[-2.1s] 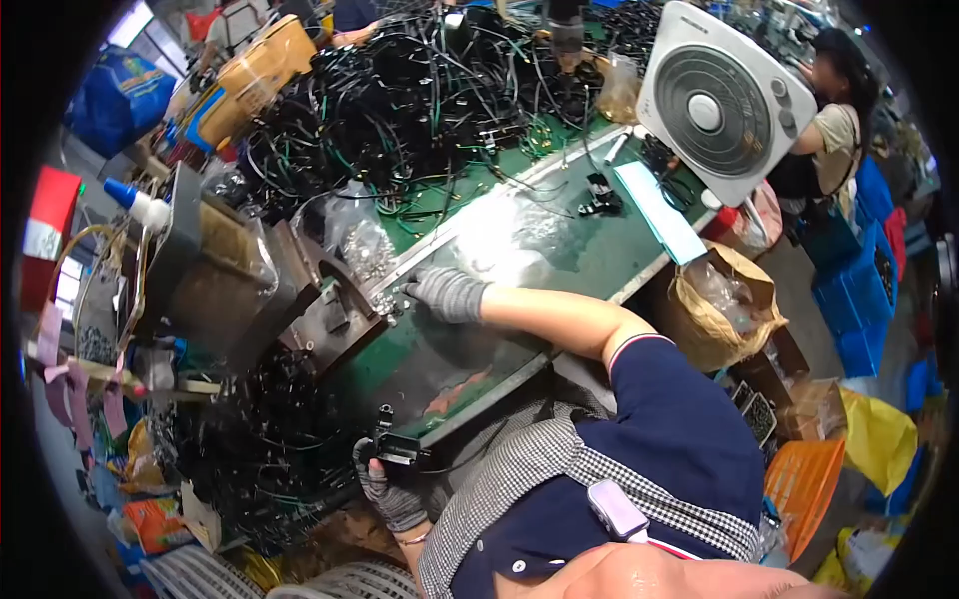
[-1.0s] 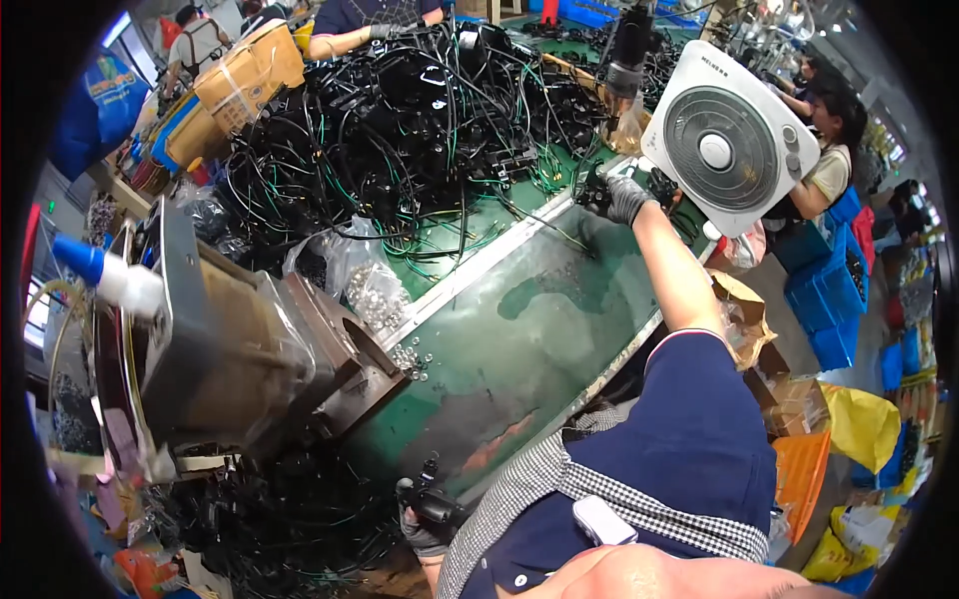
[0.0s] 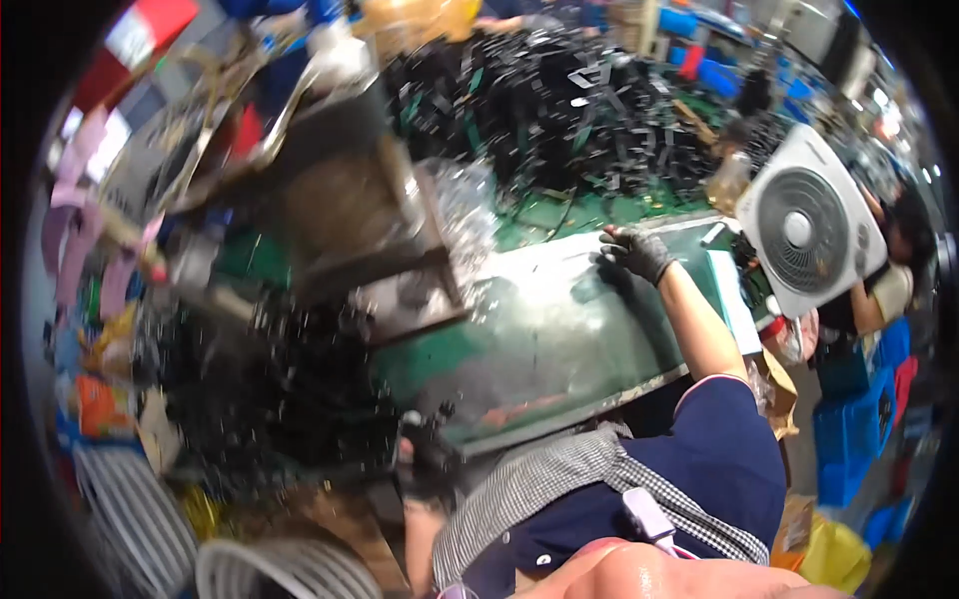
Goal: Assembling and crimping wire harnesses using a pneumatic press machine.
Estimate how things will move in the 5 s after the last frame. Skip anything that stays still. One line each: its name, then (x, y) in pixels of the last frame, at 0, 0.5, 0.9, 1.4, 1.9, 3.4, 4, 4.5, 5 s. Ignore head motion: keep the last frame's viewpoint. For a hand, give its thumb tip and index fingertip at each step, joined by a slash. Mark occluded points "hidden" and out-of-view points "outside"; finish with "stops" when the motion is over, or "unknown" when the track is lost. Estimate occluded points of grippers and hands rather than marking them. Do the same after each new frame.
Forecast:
black ignition coil with cable: (429, 457) (293, 574) (458, 386) (454, 350) (449, 342) (397, 294) (494, 339) (580, 366) (580, 366)
left hand: (403, 442)/(422, 414) (286, 585)/(252, 539) (467, 401)/(440, 385) (467, 365)/(443, 349) (468, 354)/(443, 339) (407, 285)/(384, 281) (491, 333)/(471, 314) (411, 421)/(386, 384) (442, 397)/(444, 374)
right hand: (615, 228)/(608, 230) (491, 283)/(488, 278) (500, 301)/(503, 296) (482, 341)/(468, 337) (470, 344)/(452, 329) (483, 327)/(461, 302) (513, 288)/(503, 280) (506, 299)/(506, 291) (508, 300)/(508, 293)

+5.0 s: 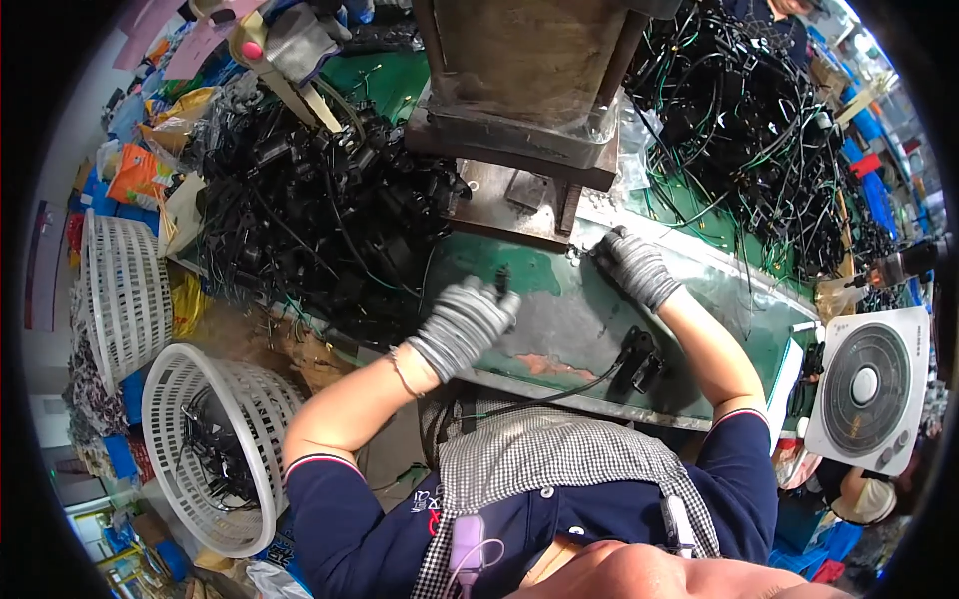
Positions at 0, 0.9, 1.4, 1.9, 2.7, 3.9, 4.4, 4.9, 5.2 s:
black ignition coil with cable: (501, 297) (536, 280) (508, 200) (506, 186) (509, 185) (593, 335) stops
left hand: (490, 313)/(504, 291) (549, 294)/(534, 254) (521, 213)/(505, 180) (520, 185)/(491, 160) (521, 184)/(493, 162) (556, 349)/(563, 310) (445, 260)/(411, 232) (447, 274)/(420, 243) (504, 300)/(484, 281)
right hand: (602, 255)/(606, 248) (578, 280)/(553, 272) (555, 237)/(522, 198) (571, 246)/(551, 190) (589, 256)/(578, 207) (552, 244)/(556, 242) (571, 239)/(571, 238) (577, 255)/(579, 250) (570, 253)/(574, 246)

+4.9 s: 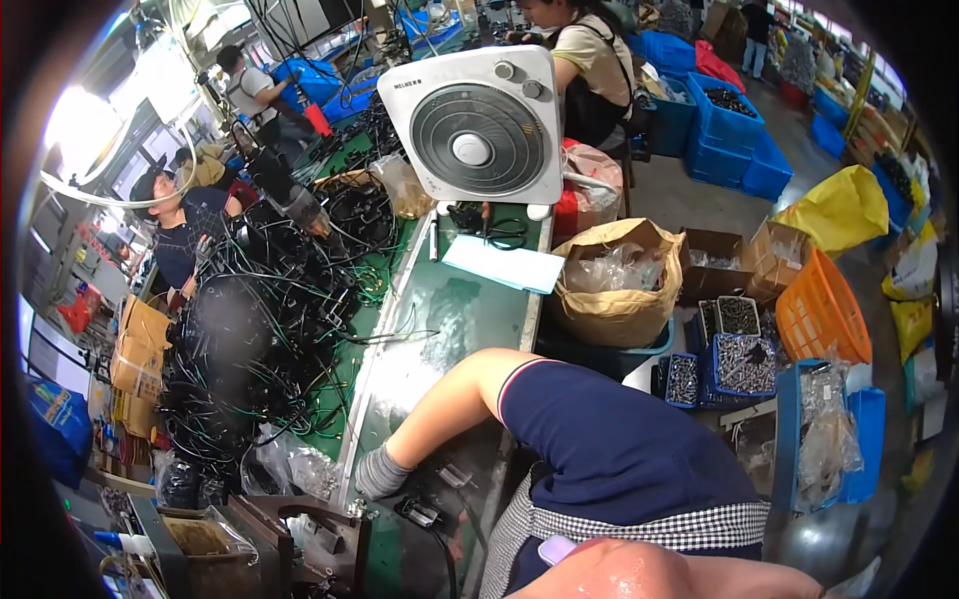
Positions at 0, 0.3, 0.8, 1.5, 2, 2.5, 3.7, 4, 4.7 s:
black ignition coil with cable: (420, 514) (420, 514) (420, 514) (420, 514) (420, 514) (420, 514) (420, 514) (429, 528) (436, 523)
black ignition coil with cable: hidden (413, 577) (405, 571) (432, 584) (422, 574) (398, 572) (325, 557) stops
left hand: (395, 598)/outside (403, 575)/(393, 581) (425, 578)/(419, 578) (416, 597)/(399, 584) (439, 581)/(414, 580) (424, 556)/(388, 560) (331, 537)/(315, 553) stops
right hand: (383, 496)/(381, 492) (384, 498)/(379, 493) (364, 520)/(367, 508) (350, 502)/(342, 495) (396, 475)/(388, 475) (398, 539)/(390, 546) (425, 528)/(404, 520) (470, 514)/(458, 517) (473, 507)/(461, 509)

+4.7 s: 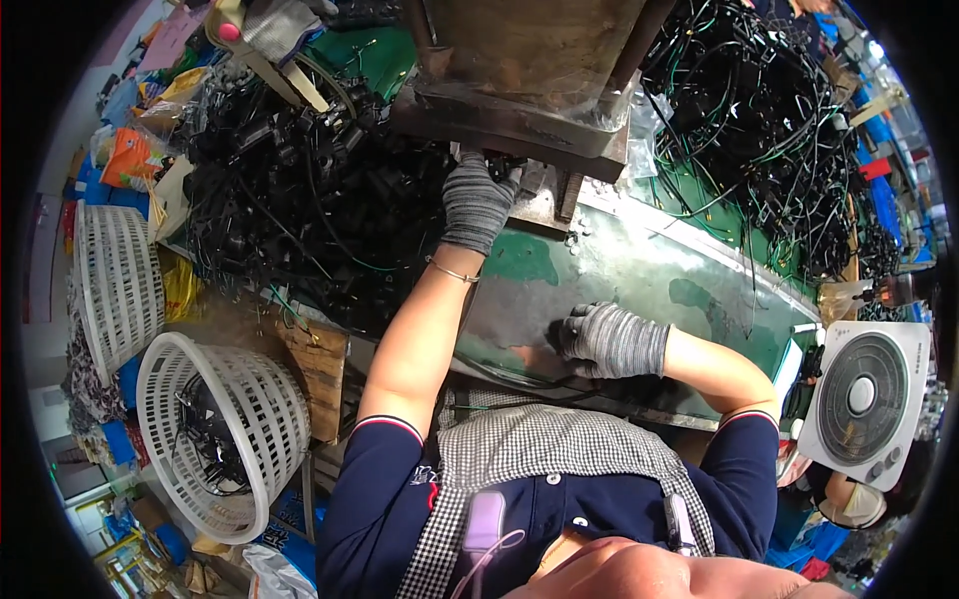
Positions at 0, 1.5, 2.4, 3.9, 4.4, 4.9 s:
black ignition coil with cable: (577, 341) (612, 361) stops
black ignition coil with cable: (499, 165) (577, 359) stops
black ignition coil with cable: hidden hidden (552, 278) (499, 166) (497, 164) (512, 218)
left hand: (517, 167)/(480, 142) (523, 317)/(528, 303) (543, 288)/(556, 255) (512, 171)/(484, 143) (511, 169)/(483, 144) (516, 231)/(511, 203)
right hand: (579, 369)/(573, 350) (599, 262)/(596, 249) (585, 270)/(577, 258) (560, 262)/(546, 206) (578, 269)/(567, 221) (604, 269)/(600, 255)

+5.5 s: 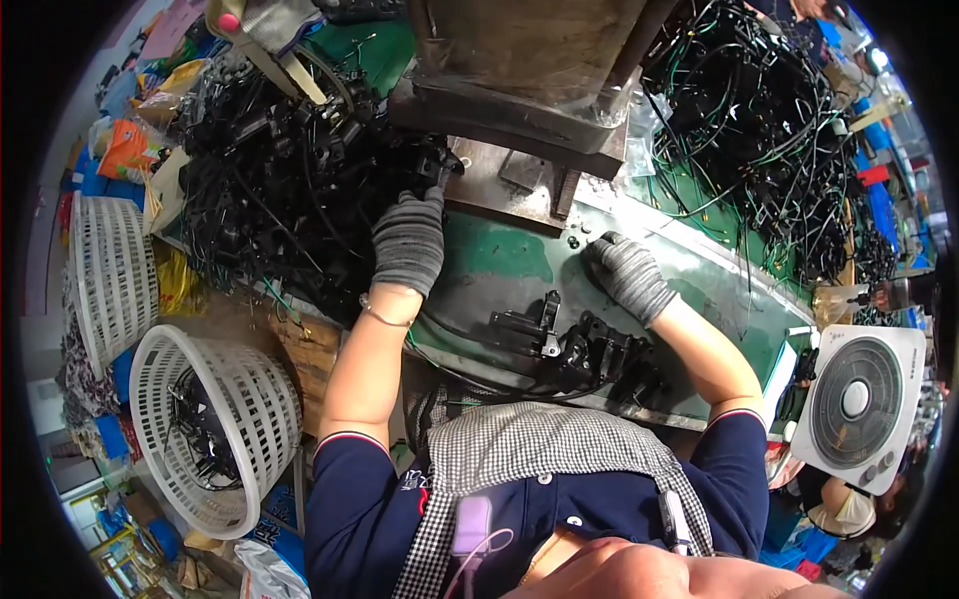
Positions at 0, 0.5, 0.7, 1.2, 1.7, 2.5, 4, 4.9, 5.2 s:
black ignition coil with cable: (527, 328) (527, 328) (527, 328) (527, 328) (549, 348) (557, 360) stops
black ignition coil with cable: (420, 183) (540, 257) (538, 245) (505, 161) (502, 159) (500, 159) (526, 324) stops
left hand: (428, 226)/(428, 194) (542, 271)/(536, 234) (543, 262)/(535, 225) (522, 167)/(498, 143) (519, 164)/(493, 138) (515, 163)/(491, 137) (410, 300)/(416, 278) (519, 269)/(506, 231) (529, 255)/(517, 220)
right hand: (593, 263)/(593, 254) (576, 263)/(566, 250) (575, 266)/(561, 250) (530, 321)/(509, 275) (566, 382)/(530, 360) (587, 319)/(564, 297) (583, 243)/(579, 233) (555, 267)/(538, 255) (562, 255)/(534, 239)

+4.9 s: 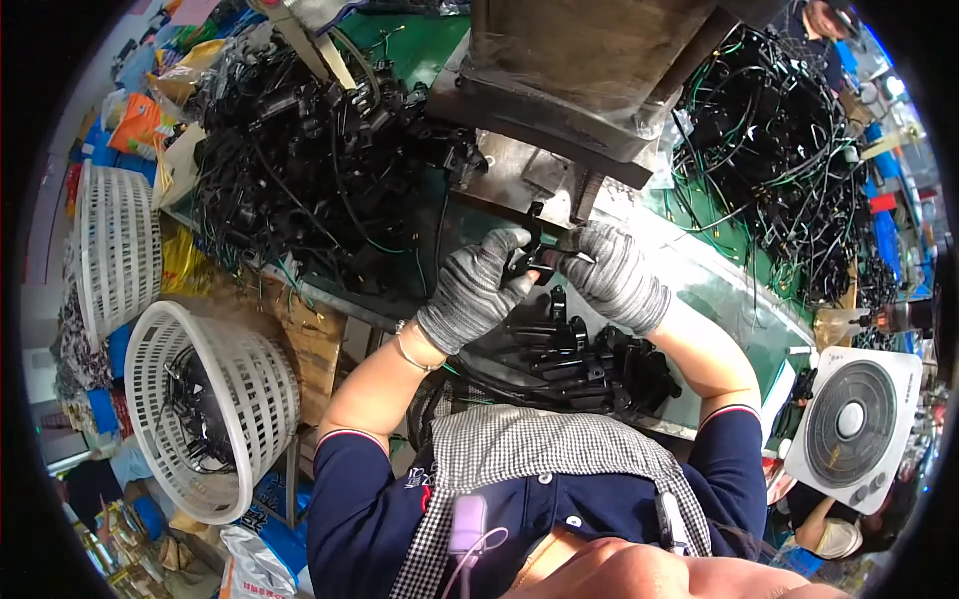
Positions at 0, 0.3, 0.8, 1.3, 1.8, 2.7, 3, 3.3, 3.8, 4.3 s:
black ignition coil with cable: (535, 258) (542, 242) (530, 166) (525, 159) (526, 157) (512, 295) (512, 295) (512, 295) hidden hidden
black ignition coil with cable: hidden hidden hidden hidden hidden hidden (348, 245) (324, 253) (472, 283) (521, 265)
left hand: (533, 271)/(524, 232) (543, 257)/(534, 222) (533, 159)/(511, 154) (538, 159)/(514, 152) (535, 164)/(509, 153) (382, 292)/(395, 256) (372, 259)/(398, 237) (357, 245)/(367, 231) (444, 293)/(481, 237) (542, 310)/(545, 238)
right hand: (570, 272)/(553, 258) (576, 259)/(550, 242) (572, 235)/(554, 181) (587, 250)/(565, 202) (600, 247)/(586, 213) (609, 239)/(615, 234) (611, 240)/(617, 236) (608, 252)/(609, 245) (603, 248)/(604, 239) (565, 267)/(552, 255)

